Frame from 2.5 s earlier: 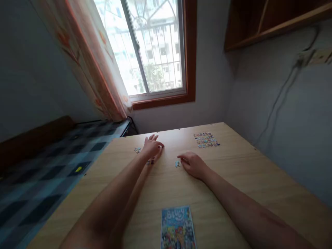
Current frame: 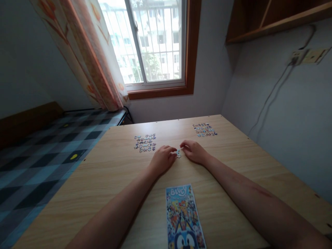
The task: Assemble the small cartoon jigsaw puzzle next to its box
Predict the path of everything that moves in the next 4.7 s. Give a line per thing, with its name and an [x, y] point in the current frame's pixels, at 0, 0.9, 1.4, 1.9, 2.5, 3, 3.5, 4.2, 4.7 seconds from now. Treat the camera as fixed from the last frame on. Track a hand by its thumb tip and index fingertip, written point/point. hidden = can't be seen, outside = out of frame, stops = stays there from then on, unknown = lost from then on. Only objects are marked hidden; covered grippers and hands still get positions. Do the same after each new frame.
right hand: [185, 149]/[180, 149] [185, 152]/[180, 155] stops

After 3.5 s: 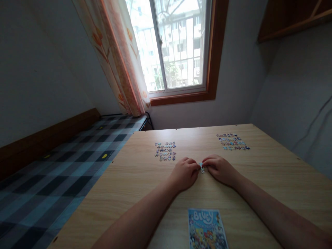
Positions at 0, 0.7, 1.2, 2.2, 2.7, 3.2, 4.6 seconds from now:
blue patterned jigsaw piece: hidden hidden hidden [174, 145] [188, 158] [192, 172] [201, 173]
left hand: [198, 171]/[202, 171] [198, 171]/[202, 171] [198, 171]/[202, 171] [176, 142]/[175, 143] [187, 158]/[189, 156] [190, 169]/[194, 169] [202, 173]/[202, 174]

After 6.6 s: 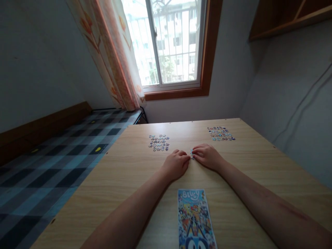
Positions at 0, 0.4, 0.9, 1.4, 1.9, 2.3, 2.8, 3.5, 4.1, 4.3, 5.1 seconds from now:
left hand: [189, 161]/[191, 161] [182, 158]/[187, 157] [142, 142]/[146, 139] [143, 146]/[147, 144] [142, 146]/[146, 144] [141, 146]/[145, 144] [141, 145]/[144, 143] [141, 136]/[143, 137] [148, 132]/[149, 132] [159, 134]/[159, 135] [163, 140]/[161, 141]

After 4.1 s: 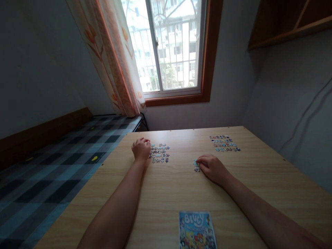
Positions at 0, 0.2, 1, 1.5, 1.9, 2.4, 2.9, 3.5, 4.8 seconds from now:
dark multicolored jigsaw piece: hidden hidden hidden [164, 150] [181, 153] [198, 170] stops
left hand: [148, 142]/[149, 141] [160, 143]/[159, 144] [164, 150]/[162, 151] [165, 150]/[164, 150] [182, 151]/[181, 152] [198, 169]/[201, 170] [196, 169]/[198, 169] [198, 173]/[201, 170] [195, 161]/[196, 162]
right hand: [200, 164]/[195, 165] [201, 164]/[196, 165] [200, 164]/[195, 164] [200, 164]/[195, 165] [201, 163]/[196, 163] [205, 157]/[199, 156] [205, 157]/[199, 156] [198, 165]/[196, 164] [205, 158]/[198, 157]

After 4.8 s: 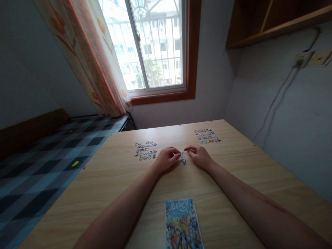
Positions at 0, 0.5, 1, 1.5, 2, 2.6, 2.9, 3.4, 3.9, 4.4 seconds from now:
pale blue jigsaw piece: hidden hidden hidden hidden hidden hidden hidden hidden [162, 137] [174, 158]
left hand: [180, 155]/[181, 156] [186, 163]/[185, 152] [187, 163]/[185, 152] [181, 154]/[183, 150] [181, 158]/[182, 153] [180, 158]/[183, 154] [169, 149]/[172, 146] [143, 143]/[146, 143] [162, 140]/[163, 139] [173, 160]/[173, 158]
right hand: [189, 152]/[184, 151] [187, 156]/[182, 149] [188, 155]/[184, 148] [189, 153]/[183, 148] [184, 158]/[181, 149] [183, 157]/[180, 151] [183, 156]/[181, 150] [183, 153]/[181, 149] [183, 151]/[180, 148] [185, 156]/[180, 150]

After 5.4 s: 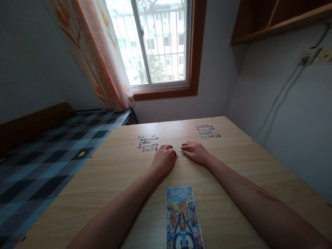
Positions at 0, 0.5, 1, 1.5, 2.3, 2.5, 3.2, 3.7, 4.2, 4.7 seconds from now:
pale blue jigsaw piece: [177, 156] [181, 152] stops
left hand: [175, 156]/[177, 157] [183, 157]/[184, 157] [183, 157]/[184, 157] [183, 157]/[184, 158] [182, 158]/[185, 158] [183, 157]/[186, 157] [184, 158]/[188, 155] [183, 159]/[187, 157] [181, 160]/[186, 156] [182, 160]/[186, 159]

